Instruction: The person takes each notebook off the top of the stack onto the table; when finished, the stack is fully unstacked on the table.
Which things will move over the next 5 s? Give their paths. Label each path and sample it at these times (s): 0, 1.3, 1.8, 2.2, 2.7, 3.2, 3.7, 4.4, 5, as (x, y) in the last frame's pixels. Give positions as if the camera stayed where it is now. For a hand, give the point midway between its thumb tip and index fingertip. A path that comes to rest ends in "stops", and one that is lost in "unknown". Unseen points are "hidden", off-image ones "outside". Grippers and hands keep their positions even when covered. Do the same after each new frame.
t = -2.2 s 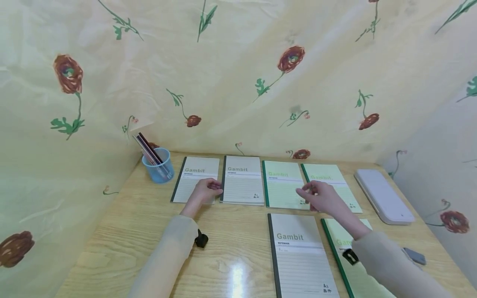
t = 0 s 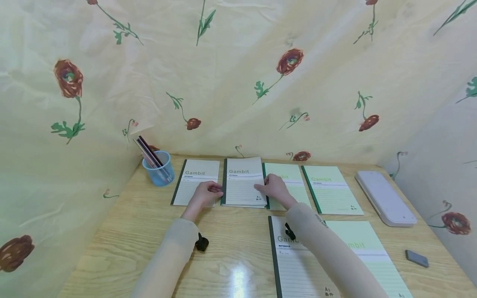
gray Gambit notebook with dark spine: (244, 180) (249, 212) (242, 239) (238, 248) (239, 250) (240, 252) stops
right hand: (268, 186) (275, 215) (269, 242) (265, 250) (264, 254) (268, 251) (270, 253) (272, 224) (273, 194)

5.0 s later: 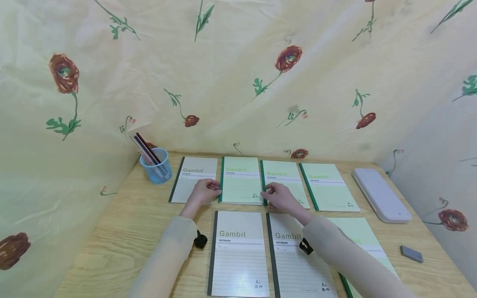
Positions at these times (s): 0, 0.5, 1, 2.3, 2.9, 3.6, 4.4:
light green Gambit notebook with green spine: (241, 180) (241, 180) (241, 180) (234, 177) (205, 185) (180, 236) (179, 248)
left hand: (229, 188) (229, 188) (232, 187) (218, 177) (194, 187) (168, 239) (166, 249)

